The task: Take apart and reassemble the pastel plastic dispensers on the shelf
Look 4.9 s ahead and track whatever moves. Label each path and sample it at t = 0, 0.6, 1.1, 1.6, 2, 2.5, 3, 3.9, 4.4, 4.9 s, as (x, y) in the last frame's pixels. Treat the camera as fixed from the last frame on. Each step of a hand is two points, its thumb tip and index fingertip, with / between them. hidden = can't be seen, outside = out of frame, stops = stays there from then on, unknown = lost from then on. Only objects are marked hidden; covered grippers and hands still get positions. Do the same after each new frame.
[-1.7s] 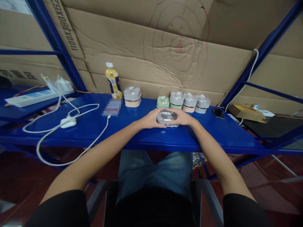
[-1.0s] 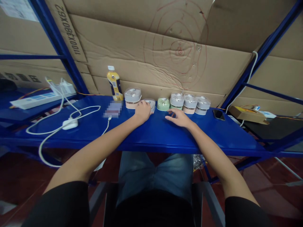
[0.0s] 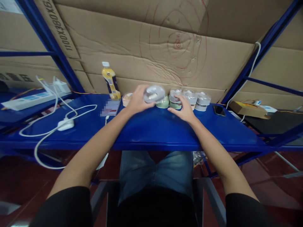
gray plastic dispenser: (154, 95) (169, 119) (164, 112) (164, 112) (167, 115) (168, 115) (168, 117) (166, 116) (155, 91) (163, 95)
left hand: (155, 104)/(149, 87) (167, 127)/(169, 108) (162, 117)/(161, 115) (163, 118)/(161, 106) (168, 126)/(166, 103) (169, 125)/(168, 102) (170, 126)/(170, 105) (163, 125)/(167, 107) (159, 96)/(150, 88) (163, 90)/(155, 88)
right hand: (166, 111)/(170, 98) (170, 114)/(170, 105) (180, 114)/(184, 109) (176, 110)/(178, 101) (164, 121)/(162, 107) (164, 120)/(161, 108) (165, 123)/(163, 109) (169, 123)/(167, 103) (175, 101)/(176, 96) (177, 99)/(178, 97)

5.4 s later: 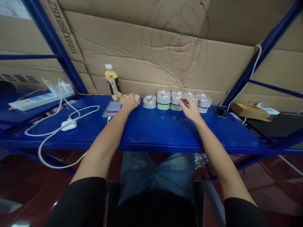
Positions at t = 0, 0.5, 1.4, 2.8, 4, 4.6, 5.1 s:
gray plastic dispenser: (150, 102) (150, 102) (150, 102) (150, 102) (146, 105) (141, 104) (136, 104)
gray plastic dispenser: (164, 96) (164, 96) (164, 96) (164, 96) (160, 97) (155, 96) (149, 95)
peach plastic dispenser: (133, 100) (165, 110) (167, 112) (167, 117) (146, 96) (141, 95) (137, 94)
green plastic dispenser: (163, 106) (163, 106) (163, 106) (163, 106) (159, 106) (154, 106) (149, 105)
gray plastic dispenser: (177, 98) (177, 98) (177, 98) (177, 98) (173, 98) (168, 97) (163, 96)
green plastic dispenser: (176, 107) (176, 107) (176, 107) (176, 107) (172, 107) (168, 106) (163, 106)
gray plastic dispenser: (191, 97) (191, 97) (191, 97) (191, 97) (187, 99) (182, 99) (177, 98)
peach plastic dispenser: (190, 109) (190, 109) (190, 109) (190, 109) (185, 109) (181, 108) (177, 108)
gray plastic dispenser: (205, 100) (205, 100) (205, 100) (205, 100) (200, 101) (190, 98) (201, 90)
gray plastic dispenser: (203, 110) (203, 110) (203, 110) (203, 110) (197, 110) (189, 106) (189, 106)
left hand: (141, 103)/(132, 97) (162, 118)/(162, 98) (164, 117)/(164, 116) (167, 126)/(166, 108) (144, 92)/(144, 95) unknown
right hand: (177, 101)/(177, 100) (169, 117)/(171, 98) (180, 106)/(184, 100) (168, 129)/(164, 108) unknown

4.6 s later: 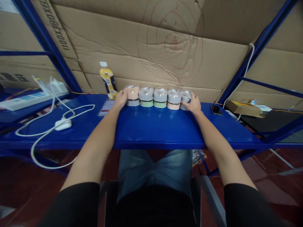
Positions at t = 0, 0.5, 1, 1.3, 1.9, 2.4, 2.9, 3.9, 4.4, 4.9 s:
peach plastic dispenser: (138, 94) (133, 93) stops
gray plastic dispenser: (187, 96) (198, 88) (161, 113) (164, 116) (162, 111) (146, 109) (163, 115) (164, 118) (189, 120) (198, 104)
right hand: (181, 102)/(190, 92) (192, 94)/(203, 86) (168, 124)/(160, 107) (162, 123)/(159, 107) (180, 112)/(180, 107) (181, 120)/(178, 111) (166, 119)/(161, 107) (162, 125)/(158, 111) (190, 128)/(191, 112) (194, 108)/(205, 103)

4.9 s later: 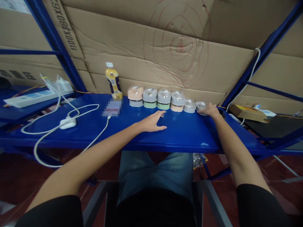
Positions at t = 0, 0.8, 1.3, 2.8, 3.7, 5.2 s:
gray plastic dispenser: (189, 106) (194, 117) (166, 120) (164, 116) (167, 121) (190, 106)
left hand: (166, 128)/(167, 113) (166, 128)/(167, 113) (166, 129)/(164, 105) (163, 123)/(162, 110) (164, 131)/(167, 111) (166, 126)/(166, 114)
right hand: (197, 111)/(208, 106) (189, 115)/(196, 110) (162, 117)/(166, 105) (171, 114)/(173, 104) (169, 130)/(167, 113) (187, 102)/(190, 99)

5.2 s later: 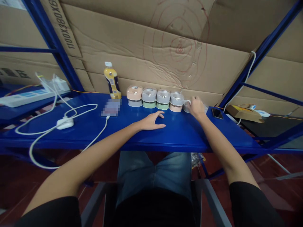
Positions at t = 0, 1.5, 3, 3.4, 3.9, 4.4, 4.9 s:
gray plastic dispenser: (177, 99) (164, 119) (166, 119) (164, 118) (202, 93) (201, 100) (203, 102)
left hand: (165, 126)/(165, 114) (164, 128)/(163, 109) (165, 129)/(165, 106) (163, 129)/(163, 109) (160, 115)/(156, 102) (160, 116)/(158, 105) (161, 117)/(158, 107)
right hand: (186, 103)/(189, 100) (166, 118)/(166, 105) (163, 127)/(159, 111) (166, 131)/(161, 111) (196, 98)/(208, 92) (198, 100)/(209, 95) (171, 113)/(174, 105)

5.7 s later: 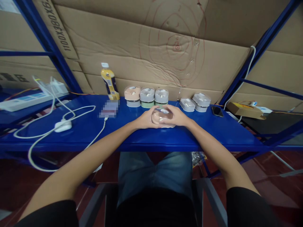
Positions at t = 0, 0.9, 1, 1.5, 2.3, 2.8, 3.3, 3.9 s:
gray plastic dispenser: (161, 96) (161, 96) (161, 96) (161, 96) (161, 96) (161, 96) (161, 96) (166, 91)
peach plastic dispenser: (163, 118) (154, 111) (155, 111) (164, 116) (164, 117) (176, 112) hidden hidden
left hand: (162, 127)/(162, 107) (152, 115)/(150, 113) (154, 115)/(153, 110) (165, 126)/(160, 104) (163, 126)/(160, 106) (160, 120)/(159, 108) (160, 120)/(159, 109) (159, 111)/(156, 106)
right hand: (160, 122)/(159, 107) (176, 119)/(177, 110) (176, 115)/(177, 106) (161, 124)/(158, 109) (162, 126)/(158, 110) (176, 118)/(180, 108) (166, 107)/(167, 94) (168, 98)/(169, 84)

